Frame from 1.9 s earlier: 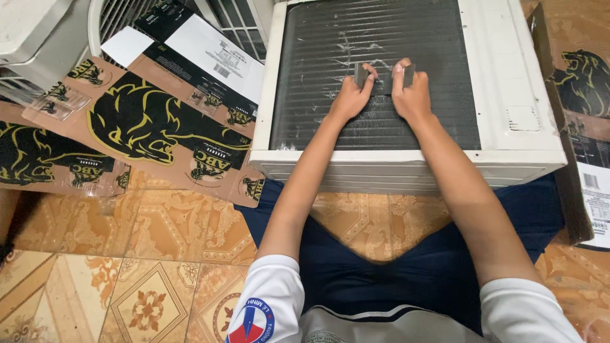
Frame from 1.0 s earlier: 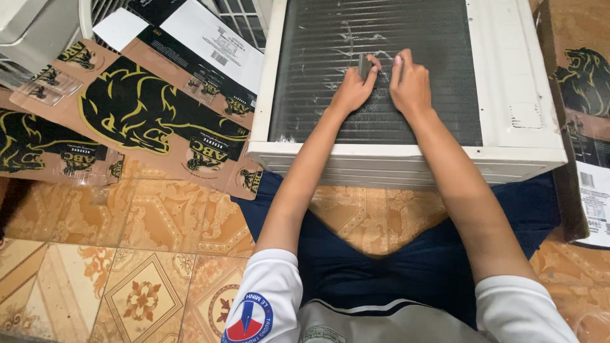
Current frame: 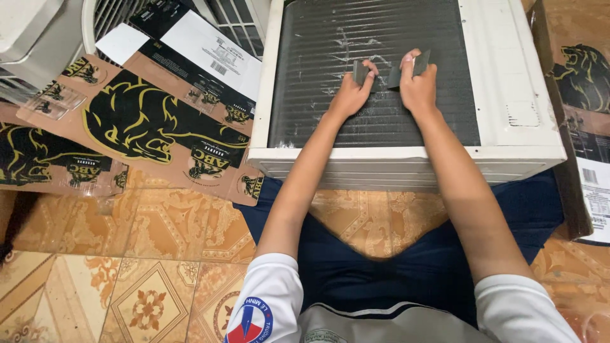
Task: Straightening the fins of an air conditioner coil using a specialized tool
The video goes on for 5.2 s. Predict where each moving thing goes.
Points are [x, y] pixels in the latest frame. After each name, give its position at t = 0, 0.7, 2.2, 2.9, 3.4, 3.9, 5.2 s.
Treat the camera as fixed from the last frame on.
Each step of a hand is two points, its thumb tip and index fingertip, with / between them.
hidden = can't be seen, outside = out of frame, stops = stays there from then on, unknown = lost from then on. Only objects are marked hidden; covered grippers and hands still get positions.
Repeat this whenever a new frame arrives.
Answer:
gray flat fin-straightening tool: [418, 65] [430, 59] [408, 72] [410, 71] [412, 70] [411, 70] [406, 69]
left hand: [370, 75]/[376, 74] [371, 73]/[377, 73] [373, 80]/[378, 72] [365, 64]/[373, 61] [367, 67]/[373, 74] stops
right hand: [409, 58]/[402, 67] [420, 54]/[412, 62] [393, 67]/[393, 66] [395, 64]/[393, 63] [395, 65]/[390, 69] [396, 66]/[390, 70] [390, 65]/[384, 69]

